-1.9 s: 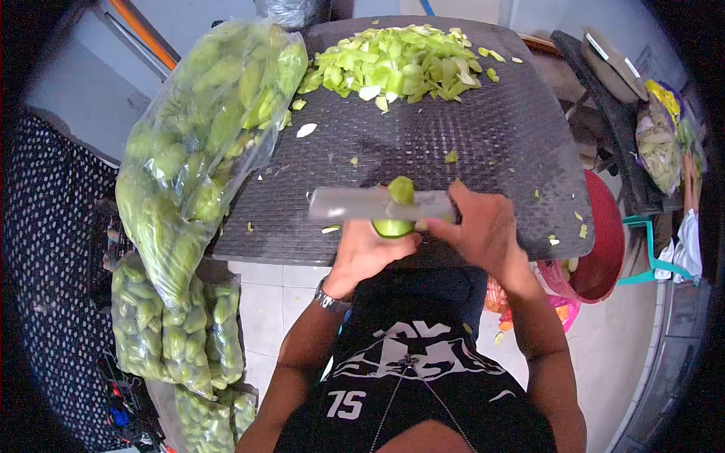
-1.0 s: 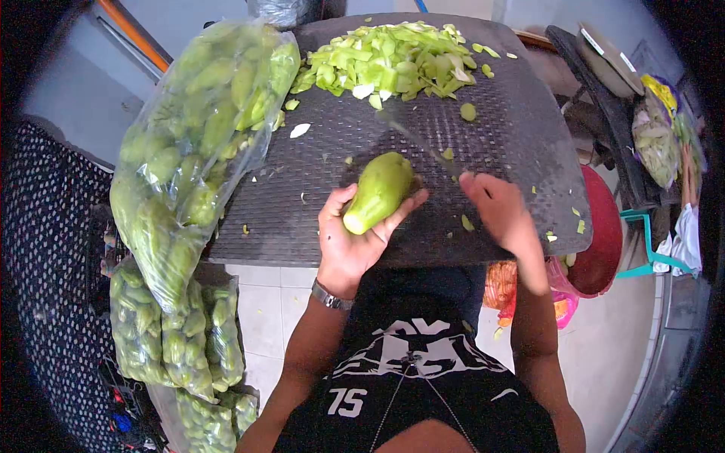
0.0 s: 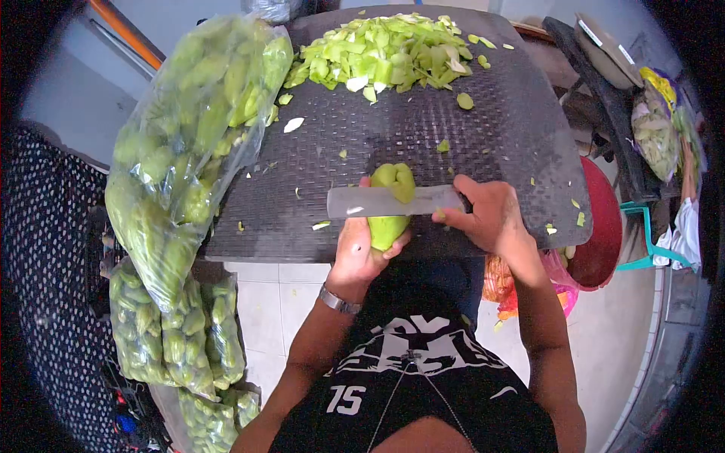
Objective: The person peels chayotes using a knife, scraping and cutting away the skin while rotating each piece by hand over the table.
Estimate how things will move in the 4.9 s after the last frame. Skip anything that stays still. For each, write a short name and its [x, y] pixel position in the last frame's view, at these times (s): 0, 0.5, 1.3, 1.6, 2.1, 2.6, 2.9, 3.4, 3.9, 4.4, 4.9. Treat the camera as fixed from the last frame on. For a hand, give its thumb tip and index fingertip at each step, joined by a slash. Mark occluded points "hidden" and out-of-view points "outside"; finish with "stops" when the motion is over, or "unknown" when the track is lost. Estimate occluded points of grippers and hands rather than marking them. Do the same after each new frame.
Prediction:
green chayote: [390, 207] [380, 211] [386, 211] [353, 210] [363, 197] [383, 196] [385, 205] [356, 206] [385, 193] [363, 199] [378, 198]
wide-bladed kitchen knife: [410, 202] [434, 163] [409, 200] [446, 161] [405, 173] [382, 237] [408, 200] [441, 140] [381, 219] [438, 137] [413, 193]
left hand: [354, 183]/[394, 183] [389, 230]/[392, 183] [422, 236]/[397, 193] [390, 240]/[362, 195] [380, 219]/[365, 168] [406, 208]/[372, 179] [413, 226]/[390, 193] [391, 225]/[351, 188] [407, 226]/[373, 171] [361, 187]/[381, 184] [352, 177]/[383, 173]
right hand: [433, 216]/[467, 199] [459, 183]/[488, 195] [437, 213]/[469, 195] [466, 171]/[497, 178] [434, 195]/[466, 201] [411, 246]/[442, 213] [431, 213]/[464, 192] [469, 159]/[494, 174] [414, 226]/[450, 203] [472, 161]/[488, 189] [436, 219]/[453, 176]

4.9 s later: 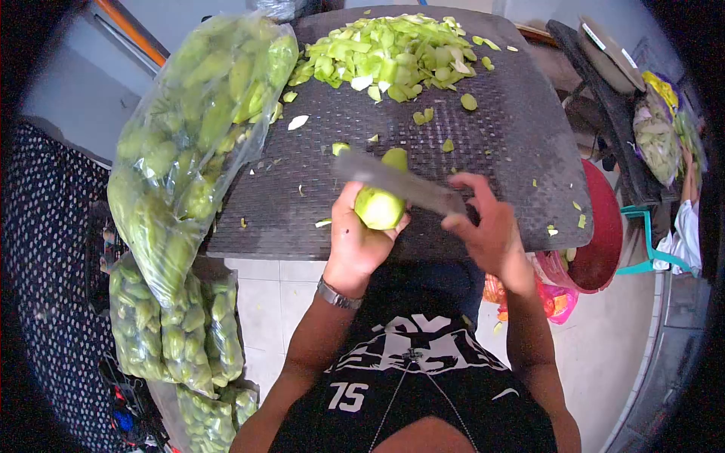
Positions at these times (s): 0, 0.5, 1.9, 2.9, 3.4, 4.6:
wide-bladed kitchen knife: [417, 191] [386, 230] [453, 139] [379, 225] [384, 212] [455, 131]
left hand: [357, 175]/[387, 172] [372, 179]/[397, 175] [367, 176]/[398, 179] [373, 175]/[394, 172] [365, 170]/[390, 168] [356, 169]/[396, 172]
right hand: [439, 218]/[457, 176] [418, 255]/[422, 192] [475, 159]/[485, 162] [405, 245]/[430, 206] [417, 235]/[437, 205] [474, 150]/[482, 167]

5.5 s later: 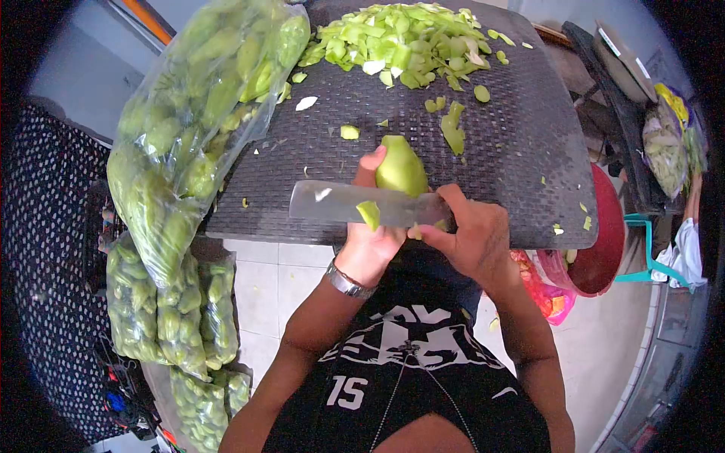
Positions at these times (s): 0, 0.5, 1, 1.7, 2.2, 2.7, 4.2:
green chayote: [401, 177] [400, 172] [404, 175] [407, 179] [387, 191] [395, 171] [400, 171]
wide-bladed kitchen knife: [383, 207] [442, 138] [410, 185] [397, 189] [464, 133] [383, 220] [392, 206]
left hand: [372, 151]/[402, 148] [377, 140]/[410, 142] [368, 143]/[404, 144] [376, 159]/[393, 146] [357, 158]/[398, 161] [380, 144]/[404, 152] [376, 146]/[404, 151]
right hand: [410, 234]/[440, 201] [461, 174]/[478, 179] [436, 208]/[463, 185] [421, 215]/[455, 193] [486, 158]/[506, 171] [407, 243]/[441, 219] [415, 226]/[450, 208]

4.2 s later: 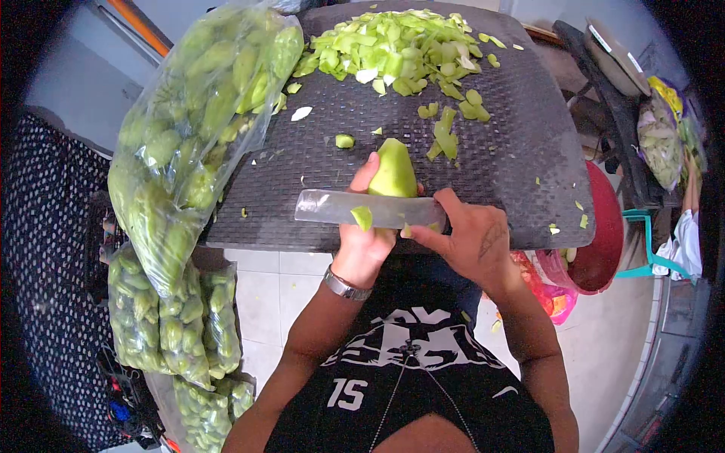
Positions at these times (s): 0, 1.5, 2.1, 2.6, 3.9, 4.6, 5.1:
green chayote: [393, 178] [395, 188] [395, 193] [371, 181] [395, 185] [405, 195] [409, 195]
wide-bladed kitchen knife: [386, 212] [381, 229] [401, 213] [482, 155] [389, 229] [391, 220] [398, 228]
left hand: [369, 154]/[397, 158] [363, 178]/[396, 165] [369, 173]/[397, 175] [344, 148]/[381, 152] [367, 158]/[406, 160] [377, 164]/[412, 167] [376, 165]/[415, 169]
right hand: [409, 231]/[444, 212] [412, 256]/[429, 185] [428, 237]/[436, 181] [491, 152]/[466, 175] [419, 250]/[442, 208] [424, 244]/[445, 208] [432, 251]/[450, 211]

